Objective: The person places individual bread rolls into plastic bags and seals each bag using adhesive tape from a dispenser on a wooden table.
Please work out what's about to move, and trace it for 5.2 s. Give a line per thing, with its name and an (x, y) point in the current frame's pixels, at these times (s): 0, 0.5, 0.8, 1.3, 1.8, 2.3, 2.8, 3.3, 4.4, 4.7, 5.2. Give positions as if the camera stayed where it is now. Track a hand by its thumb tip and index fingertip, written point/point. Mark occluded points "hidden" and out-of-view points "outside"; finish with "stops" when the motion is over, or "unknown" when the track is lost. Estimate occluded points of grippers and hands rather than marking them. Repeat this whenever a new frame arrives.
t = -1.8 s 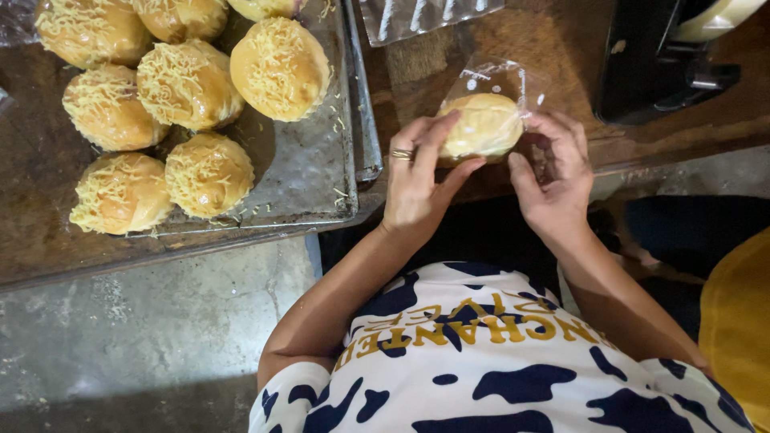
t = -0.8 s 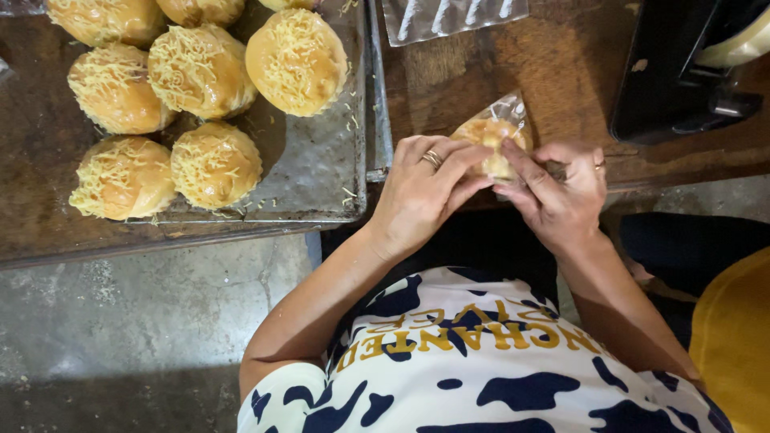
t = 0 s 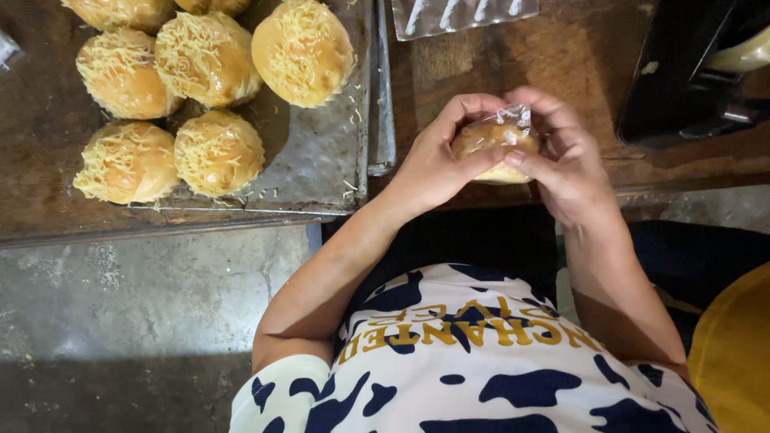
bread roll in clear plastic wrap: (497, 149) (506, 156) (503, 153) (508, 144) (528, 152) (541, 157) (527, 158) (529, 146) (522, 132) (525, 151) outside
piece of clear tape: hidden hidden hidden hidden hidden (757, 114) (748, 151) (556, 212) hidden hidden hidden
left hand: (505, 157)/(501, 106) (497, 152)/(497, 142) (506, 175)/(505, 158) (492, 183)/(500, 169) (503, 185)/(515, 177) (517, 196)/(541, 187) (518, 198)/(536, 191) (524, 200)/(539, 190) (519, 180)/(517, 150) (510, 175)/(503, 131) (485, 201)/(498, 162)
right hand: (511, 158)/(520, 103) (493, 179)/(513, 141) (498, 177)/(511, 160) (529, 175)/(547, 161) (746, 114)/(716, 119) (761, 133)/(740, 129) (729, 171)/(704, 181) (561, 184)/(557, 200) (526, 160)/(552, 142) (526, 166)/(582, 132) outside

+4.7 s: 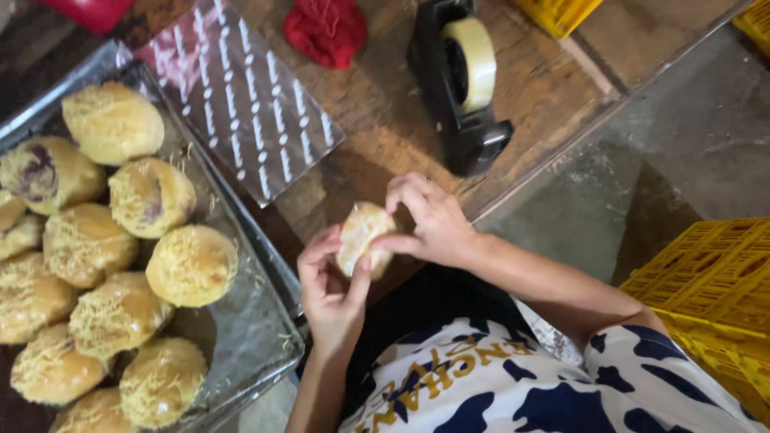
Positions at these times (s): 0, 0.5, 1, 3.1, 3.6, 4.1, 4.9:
bread roll in clear plastic wrap: (366, 239) (534, 100) hidden hidden hidden hidden hidden
cheese-topped bread roll: (192, 265) (192, 265) (192, 265) (192, 265) (192, 265) (192, 265) (207, 283)
clear printed plastic wrapper: hidden hidden hidden hidden (307, 216) (336, 222) (349, 210)
left hand: (370, 260)/(339, 241) (366, 291)/(352, 262) (338, 255)/(316, 229) unknown
right hand: (379, 244)/(389, 203) (578, 66)/(509, 64) (424, 60)/(418, 32) (229, 127)/(223, 140) (281, 150)/(281, 149) (333, 160)/(325, 132) (218, 271)/(211, 255)

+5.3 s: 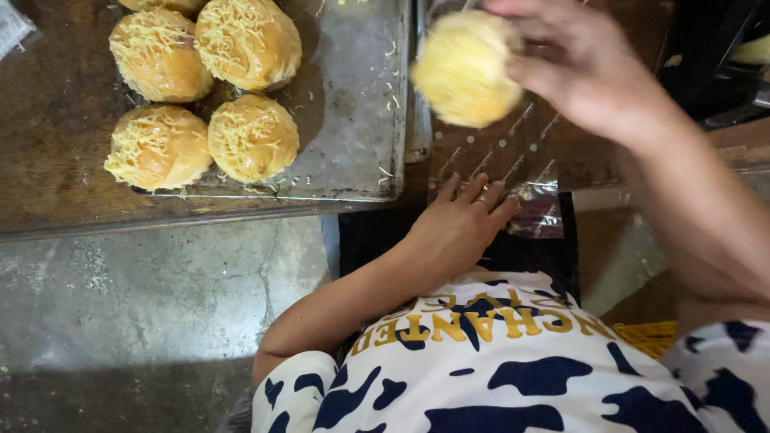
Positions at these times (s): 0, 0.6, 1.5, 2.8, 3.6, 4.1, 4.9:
cheese-topped bread roll: (467, 69) (528, 96) (529, 99) (556, 111) (593, 98) (600, 97) (576, 100)
clear printed plastic wrapper: (499, 142) (519, 114) (518, 89) (528, 106) (540, 93) (558, 98) (546, 103)
left hand: (486, 230)/(511, 198) (478, 191)/(495, 165) (525, 148)/(540, 82) (504, 157)/(546, 87) (535, 145)/(575, 58) (530, 143)/(550, 95) (523, 153)/(543, 115)
right hand: (511, 69)/(495, 13) (525, 148)/(508, 118) (549, 76)/(554, 69) (555, 54)/(549, 53) (520, 147)/(542, 102) outside outside

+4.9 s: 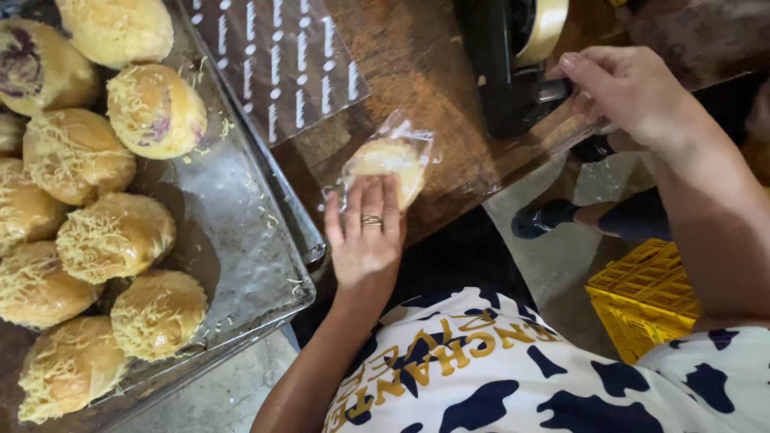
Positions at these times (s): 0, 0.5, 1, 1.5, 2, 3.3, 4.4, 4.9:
cheese-topped bread roll: (384, 174) (381, 172) (386, 170) (389, 173) (389, 168) (383, 162) (371, 165) (376, 174)
clear printed plastic wrapper: (385, 167) (384, 166) (390, 164) (392, 167) (390, 164) (383, 158) (372, 156) (375, 169)
left hand: (396, 211)/(387, 179) (395, 214)/(392, 182) (402, 209)/(400, 183) (405, 215)/(403, 190) (405, 215)/(406, 188) (397, 212)/(405, 190) (368, 197)/(330, 169) (377, 214)/(371, 179)
right hand: (568, 67)/(560, 74) (573, 83)/(564, 90) (564, 182)/(554, 185) (628, 210)/(627, 205) (431, 195)/(437, 197) (422, 181)/(443, 171) (407, 177)/(407, 143) (402, 197)/(398, 161)

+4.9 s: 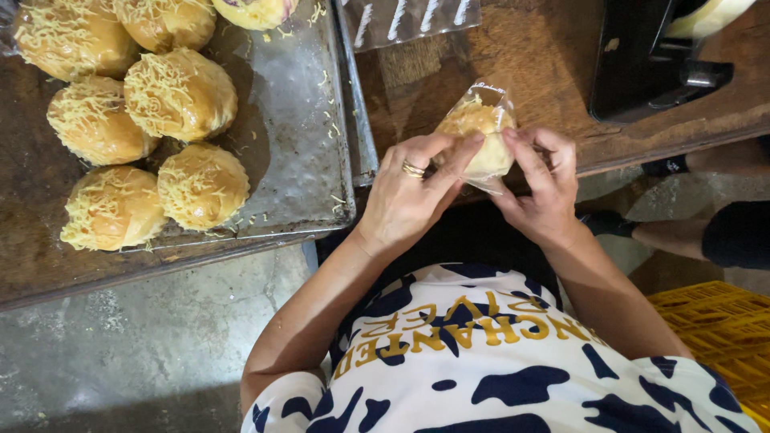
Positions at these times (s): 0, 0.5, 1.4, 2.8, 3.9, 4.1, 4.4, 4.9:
cheese-topped bread roll: (476, 140) (477, 138) (478, 160) (513, 161) (514, 148) (516, 145) (507, 145) (507, 144)
clear printed plastic wrapper: (478, 133) (479, 130) (479, 159) (515, 161) (517, 148) (520, 145) (511, 146) (509, 144)
piece of clear tape: hidden hidden hidden hidden hidden hidden (556, 192) (531, 179)
left hand: (459, 182)/(479, 143) (473, 177)/(478, 152) (468, 152)/(466, 133) (493, 191)/(503, 180) (503, 185)/(512, 176) (504, 181)/(516, 171) (509, 189)/(518, 177) (508, 182)/(511, 171)
right hand: (484, 173)/(506, 135) (480, 173)/(494, 146) (484, 153)/(486, 138) outside (719, 100)/(698, 112) (605, 153)/(591, 162) (567, 169)/(561, 179) (532, 171)/(559, 169)

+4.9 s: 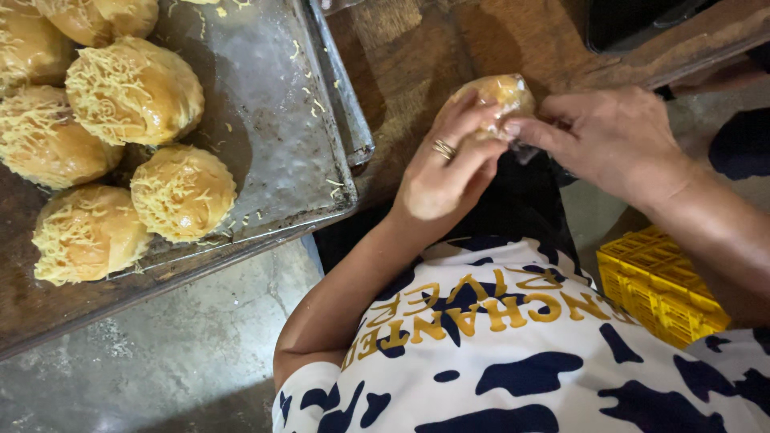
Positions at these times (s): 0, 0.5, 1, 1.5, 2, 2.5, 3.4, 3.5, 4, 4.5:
cheese-topped bread roll: (491, 113) (468, 106) (471, 110) (459, 123) (441, 111) (446, 122) (441, 128) (444, 128) (444, 128) (464, 128)
clear printed plastic wrapper: (493, 113) (469, 104) (478, 105) (462, 116) (446, 99) (445, 110) (442, 121) (443, 120) (446, 128) (467, 127)
left hand: (496, 157)/(499, 146) (479, 141)/(457, 114) (456, 142)/(399, 70) (465, 158)/(429, 92) (447, 148)/(394, 117) (438, 159)/(437, 118) (442, 134)/(421, 95) (443, 136)/(415, 86) (441, 130)/(436, 117) (462, 165)/(459, 144)
right hand: (521, 138)/(551, 131) (487, 119)/(523, 107) (483, 132)/(481, 51) (516, 169)/(497, 111) (500, 102)/(495, 78) (465, 154)/(477, 98) (462, 119)/(474, 99) (463, 127)/(472, 87) (451, 151)/(458, 117) (539, 121)/(556, 99)

